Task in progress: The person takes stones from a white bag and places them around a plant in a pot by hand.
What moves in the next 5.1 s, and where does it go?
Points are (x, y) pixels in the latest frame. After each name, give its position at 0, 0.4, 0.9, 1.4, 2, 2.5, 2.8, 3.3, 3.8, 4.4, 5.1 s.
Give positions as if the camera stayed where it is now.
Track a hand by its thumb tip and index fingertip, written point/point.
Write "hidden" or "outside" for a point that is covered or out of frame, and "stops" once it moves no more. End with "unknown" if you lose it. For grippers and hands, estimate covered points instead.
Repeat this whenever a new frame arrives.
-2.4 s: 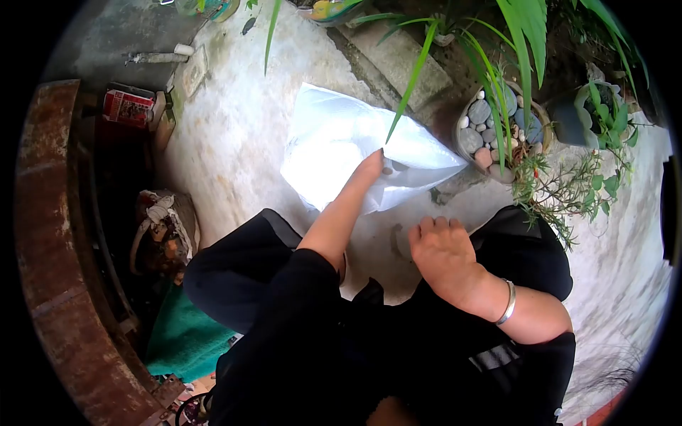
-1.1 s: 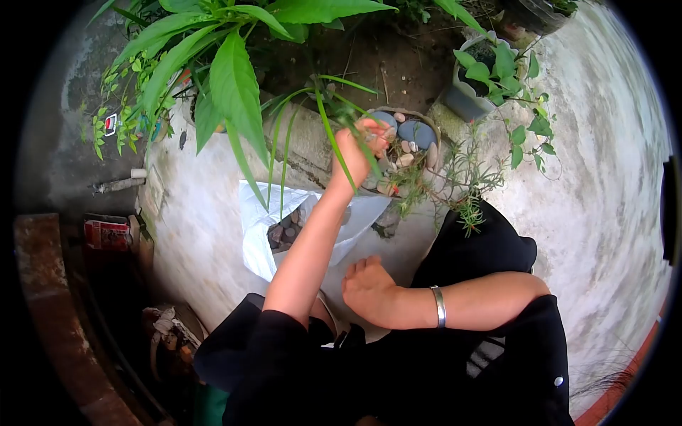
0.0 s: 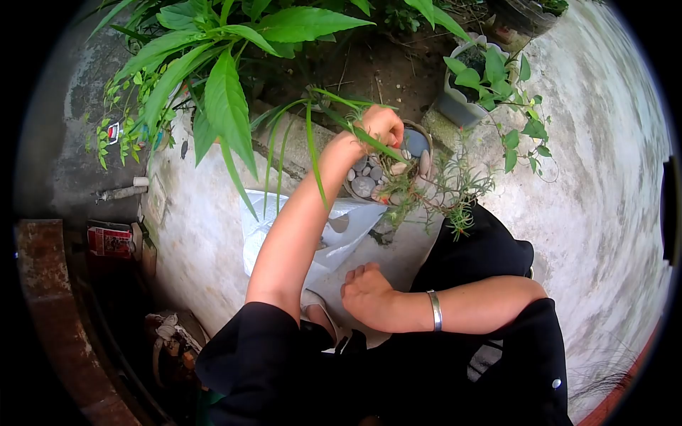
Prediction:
small white pebble: hidden hidden hidden (409, 154) (388, 157) (368, 159) stops
left hand: (391, 148)/(398, 140) (391, 148)/(396, 143) (390, 144)/(395, 140) (396, 153)/(403, 150) (402, 160)/(402, 158) (317, 240)/(320, 238) (328, 228)/(319, 224) (329, 234)/(326, 232) (336, 239)/(336, 238) (318, 225)/(318, 223) (316, 213)/(315, 211)

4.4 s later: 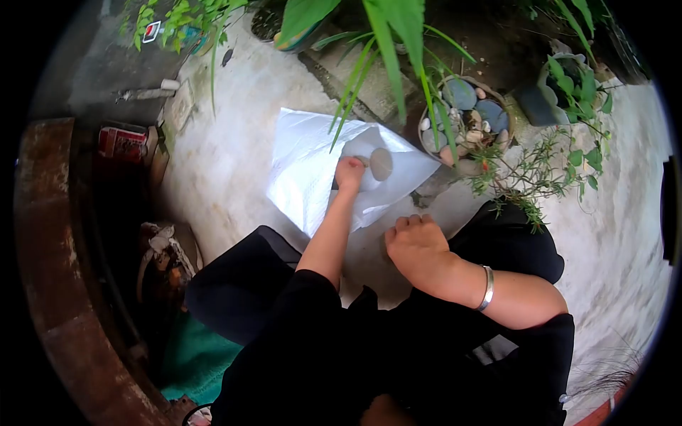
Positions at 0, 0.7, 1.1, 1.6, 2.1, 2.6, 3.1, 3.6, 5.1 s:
small pale grey pebble: hidden hidden (398, 83) (501, 109) (496, 135) (499, 131) (501, 127) (496, 85) hidden
left hand: (358, 166)/(357, 164) (360, 153)/(359, 151) (402, 97)/(404, 79) (497, 106)/(503, 100) (486, 127)/(497, 130) (487, 128)/(499, 130) (488, 116)/(499, 118) (488, 88)/(494, 82) (360, 165)/(370, 155)
right hand: (407, 249)/(403, 240) (404, 247)/(402, 236) (400, 249)/(399, 237) (397, 248)/(397, 238) (400, 248)/(400, 240) (399, 248)/(398, 239) (399, 247)/(398, 238) (400, 247)/(399, 238) (418, 238)/(412, 222)

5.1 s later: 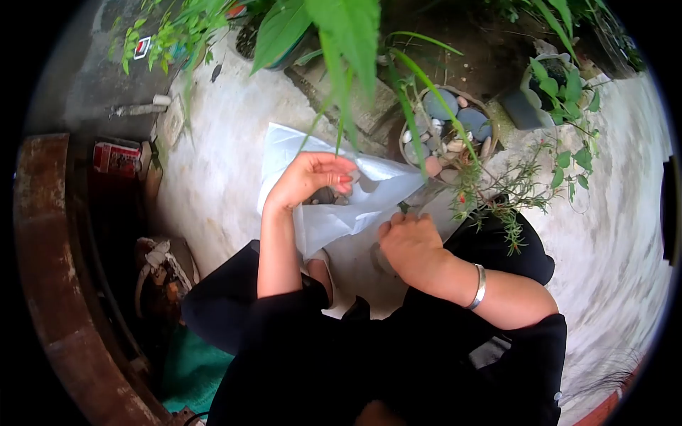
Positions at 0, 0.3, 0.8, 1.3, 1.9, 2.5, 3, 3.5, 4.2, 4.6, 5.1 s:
left hand: (343, 181)/(352, 170) (340, 172)/(347, 161) (335, 196)/(347, 189) (336, 189)/(336, 187) (351, 181)/(356, 176) (392, 182)/(392, 177) (396, 210)/(396, 207) (381, 208)/(384, 205) (369, 204)/(370, 200) (365, 203)/(366, 200) (373, 205)/(375, 201)
right hand: (403, 249)/(397, 234) (399, 245)/(396, 233) (392, 252)/(387, 239) (394, 256)/(389, 243) (397, 253)/(393, 241) (386, 265)/(385, 255) (535, 123)/(530, 114) (493, 147)/(487, 141) (487, 145)/(477, 131) (488, 147)/(476, 129) (486, 138)/(477, 129)

